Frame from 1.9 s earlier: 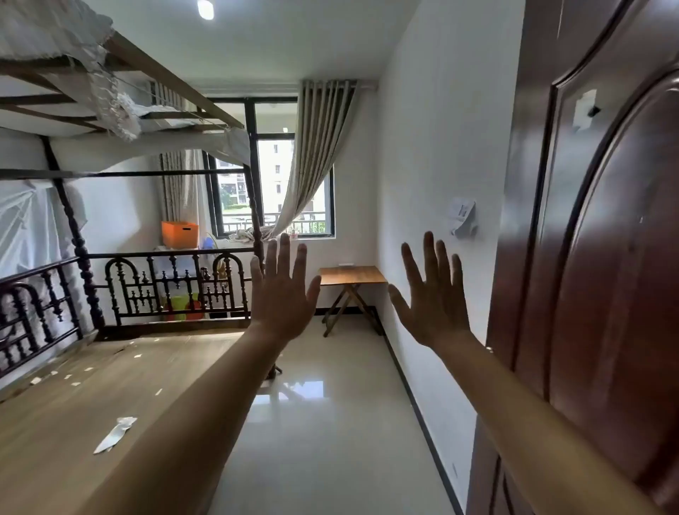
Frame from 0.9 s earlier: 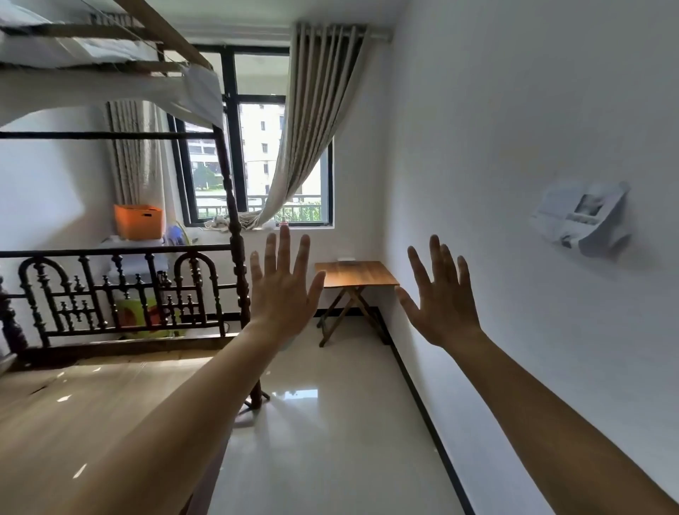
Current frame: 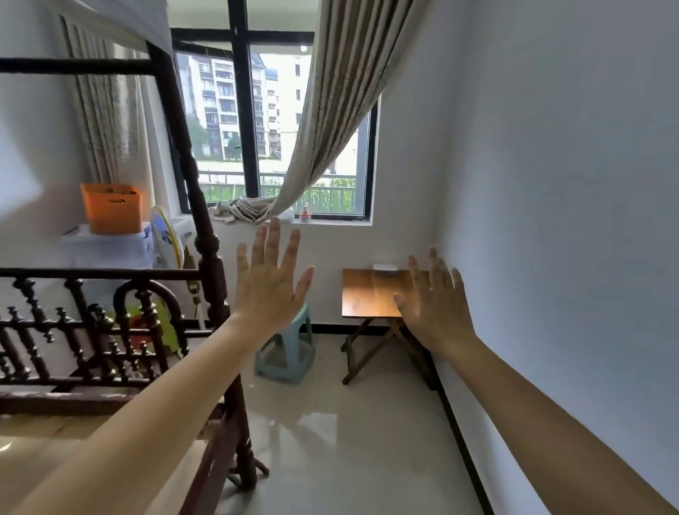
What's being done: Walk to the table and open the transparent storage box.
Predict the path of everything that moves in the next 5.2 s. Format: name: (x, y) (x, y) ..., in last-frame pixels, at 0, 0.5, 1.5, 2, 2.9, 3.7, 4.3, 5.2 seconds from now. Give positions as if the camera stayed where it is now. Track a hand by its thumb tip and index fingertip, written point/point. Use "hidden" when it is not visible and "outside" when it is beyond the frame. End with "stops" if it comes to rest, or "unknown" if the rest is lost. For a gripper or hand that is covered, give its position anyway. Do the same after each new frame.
clear storage box with white lid: (385, 271) (385, 271) (385, 271) (385, 271) (385, 271) (385, 268) (381, 275) (369, 277)
left hand: (310, 267)/(292, 226) (338, 223)/(329, 206) (360, 203)/(359, 194) (382, 225)/(383, 221) (383, 280)/(389, 278) (378, 268)/(384, 263) (371, 275)/(378, 273) (367, 263)/(373, 268)
right hand: (396, 294)/(411, 257) (386, 237)/(397, 220) (383, 216)/(393, 208) (397, 235)/(408, 231) (391, 284)/(401, 285) (370, 284)/(381, 287) (370, 284)/(381, 286) (362, 278)/(375, 275)

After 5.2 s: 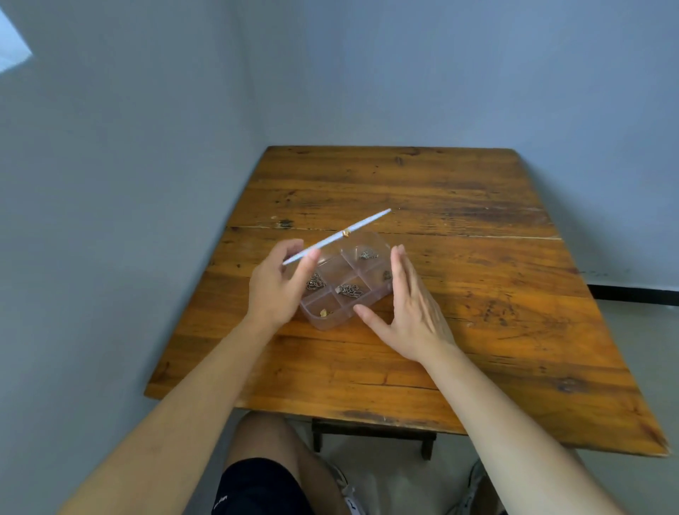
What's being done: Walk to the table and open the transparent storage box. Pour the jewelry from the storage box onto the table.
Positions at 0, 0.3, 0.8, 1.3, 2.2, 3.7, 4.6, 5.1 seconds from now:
clear storage box with white lid: (344, 278) (338, 272) (333, 255) (333, 258) (326, 253) stops
gold chain with red charm: (324, 313) (324, 313) (324, 313) (324, 313) (324, 313) (308, 291) hidden hidden
silver chain bracelet: (349, 291) (349, 291) (349, 291) (349, 291) (349, 291) (346, 281) (513, 263) (542, 362)
left hand: (315, 251)/(307, 242) (291, 211)/(255, 192) (307, 192)/(273, 166) (306, 227)/(283, 215) (314, 314)/(319, 288) (313, 308)/(315, 293) (438, 272)/(430, 266) (466, 337)/(463, 327)
right hand: (358, 307)/(400, 245) (353, 313)/(370, 256) (349, 320)/(356, 270) (353, 316)/(358, 264) (344, 304)/(329, 273) (338, 308)/(340, 288) (485, 260)/(497, 263) (533, 344)/(541, 339)

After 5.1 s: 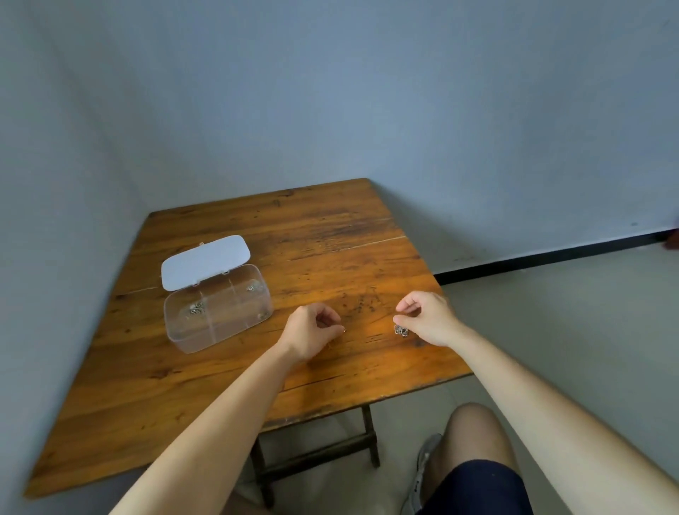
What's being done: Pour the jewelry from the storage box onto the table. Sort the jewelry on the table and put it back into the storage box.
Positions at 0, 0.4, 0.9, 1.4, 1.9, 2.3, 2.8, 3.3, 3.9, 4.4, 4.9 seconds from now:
chunky silver link chain: (195, 309) (195, 309) (195, 309) (197, 309) (200, 313) (204, 300) (210, 283) (216, 263) (334, 286) (344, 297) (347, 295)
thin pendant necklace: (260, 315) (260, 315) (260, 315) (259, 315) (258, 314) (257, 313) (230, 311) (288, 238) (397, 279) (399, 296) (401, 295)
left hand: (342, 328)/(338, 321) (267, 294)/(261, 289) (224, 312)/(206, 300) (197, 310)/(204, 301) (203, 319)/(202, 311) (198, 316)/(197, 310) (187, 309)/(181, 302) (212, 256)/(205, 250) (333, 278)/(329, 270) (333, 297)/(332, 289) (214, 316)/(205, 303)
right hand: (392, 317)/(397, 312) (335, 299)/(335, 287) (259, 324)/(246, 290) (261, 317)/(247, 298) (265, 315)/(260, 307) (262, 322)/(253, 314) (222, 317)/(230, 310) (284, 228)/(294, 227) (395, 270)/(397, 266) (396, 286)/(394, 277) (285, 306)/(287, 280)

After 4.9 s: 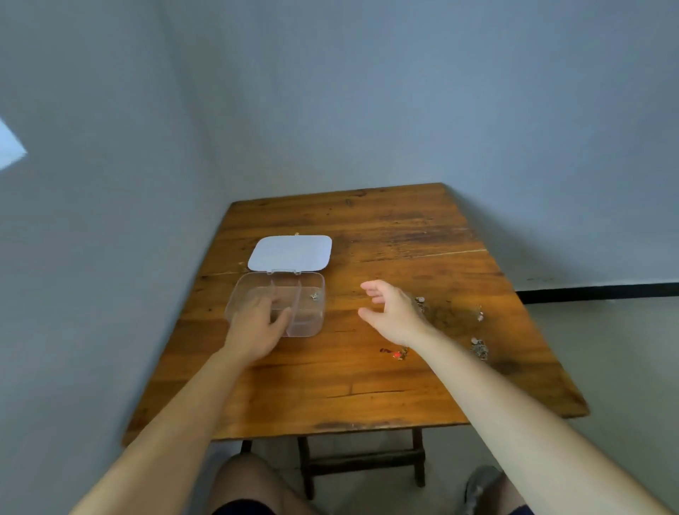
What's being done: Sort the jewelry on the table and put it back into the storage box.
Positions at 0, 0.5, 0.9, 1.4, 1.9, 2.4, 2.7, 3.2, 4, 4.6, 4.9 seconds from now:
gold chain with red charm: (397, 354) (397, 354) (397, 354) (397, 354) (397, 354) (397, 354) (397, 354) (397, 354) (408, 351) (344, 360) (250, 336)
silver chain bracelet: (480, 348) (480, 348) (480, 348) (480, 348) (480, 348) (480, 348) (480, 348) (480, 351) (480, 355) (391, 326) (344, 311)
small silver chain: (316, 295) hidden hidden hidden (292, 286) (321, 294) (337, 299) (363, 306) stops
left hand: (291, 309)/(283, 294) (287, 293)/(279, 290) (299, 314)/(297, 307) (297, 313)/(297, 303) (297, 285)/(294, 281) (362, 272)/(358, 269) (377, 298)/(371, 294) (372, 322)/(365, 304) (403, 349)/(400, 347) (339, 339)/(343, 343) (236, 318)/(244, 319)
right hand: (360, 309)/(363, 282) (310, 346)/(332, 291) (311, 344)/(332, 291) (311, 345)/(331, 293) (318, 345)/(327, 310) (396, 345)/(405, 314) (394, 346)/(405, 311) (431, 323)/(444, 303) (470, 351)/(474, 347) (440, 334)/(443, 340) (341, 292)/(342, 298)

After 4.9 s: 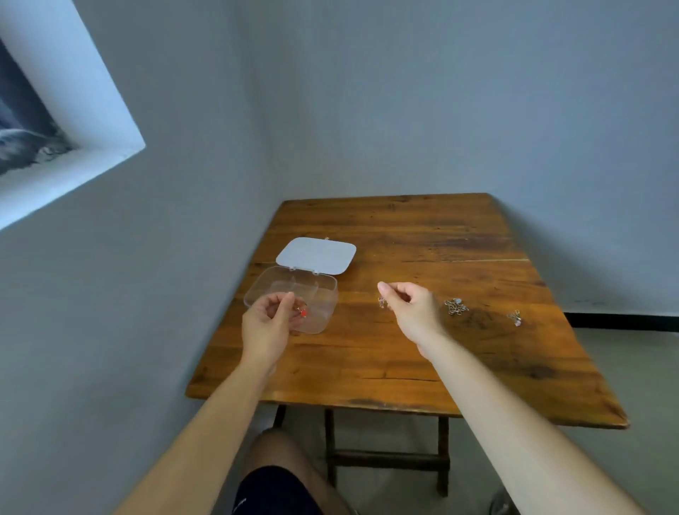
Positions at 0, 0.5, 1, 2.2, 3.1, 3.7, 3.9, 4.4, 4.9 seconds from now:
gold chain with red charm: (300, 311) (269, 278) (278, 289) stops
silver chain bracelet: (383, 301) (323, 281) (327, 298) stops
thin pendant necklace: (516, 317) (516, 317) (516, 317) (507, 322) (492, 327) (407, 301) (380, 293) (314, 273) (294, 255)
small silver chain: (400, 302) (400, 302) (400, 302) (397, 306) hidden hidden hidden (280, 278) (288, 308)
left hand: (289, 296)/(295, 297) (261, 262)/(264, 266) (275, 265)/(274, 268) (409, 299)/(401, 295) (397, 311)/(396, 312) (318, 256)/(319, 258) (285, 246)/(286, 244) (278, 262)/(276, 258) (276, 289)/(276, 284)
right hand: (382, 282)/(382, 289) (323, 264)/(326, 270) (323, 276)/(326, 277) (497, 318)/(512, 318) (486, 326)/(488, 329) (396, 264)/(394, 265) (353, 249)/(354, 248) (312, 257)/(312, 257) (292, 218)/(289, 217)

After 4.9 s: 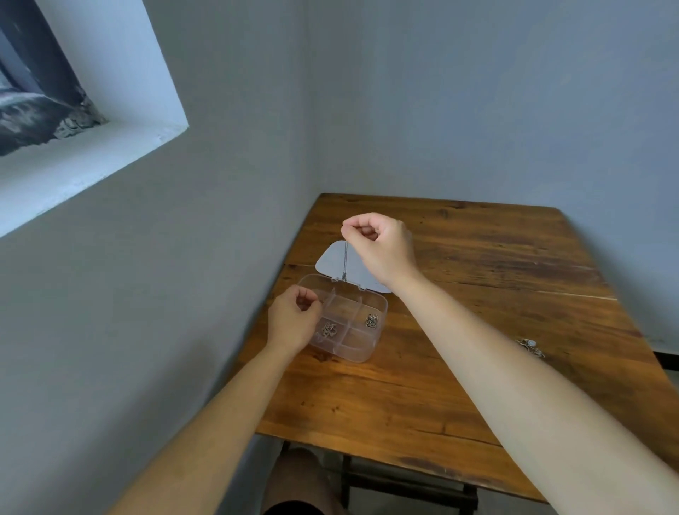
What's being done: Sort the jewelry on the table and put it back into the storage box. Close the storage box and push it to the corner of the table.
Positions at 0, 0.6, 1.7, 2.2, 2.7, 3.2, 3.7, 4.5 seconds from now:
clear storage box with white lid: (341, 308) (341, 308) (341, 308) (341, 308) (341, 308) (341, 308) (357, 309) (398, 315)
chunky silver link chain: (530, 347) (530, 347) (532, 298) (565, 273) (556, 276) stops
thin pendant necklace: (345, 271) (354, 309) stops
left hand: (317, 304)/(318, 299) (336, 294)/(336, 289) (530, 296)/(527, 301) (568, 260)/(560, 263) (548, 281)/(527, 264) (432, 278)/(411, 239) (350, 291)/(317, 275) (365, 225)/(346, 240)
right hand: (349, 228)/(345, 226) (392, 276)/(389, 272) (581, 366)/(582, 357) (585, 366)/(582, 358) (583, 363)/(582, 354) (505, 329)/(514, 304) (410, 305)/(417, 294) (406, 357)/(462, 303)

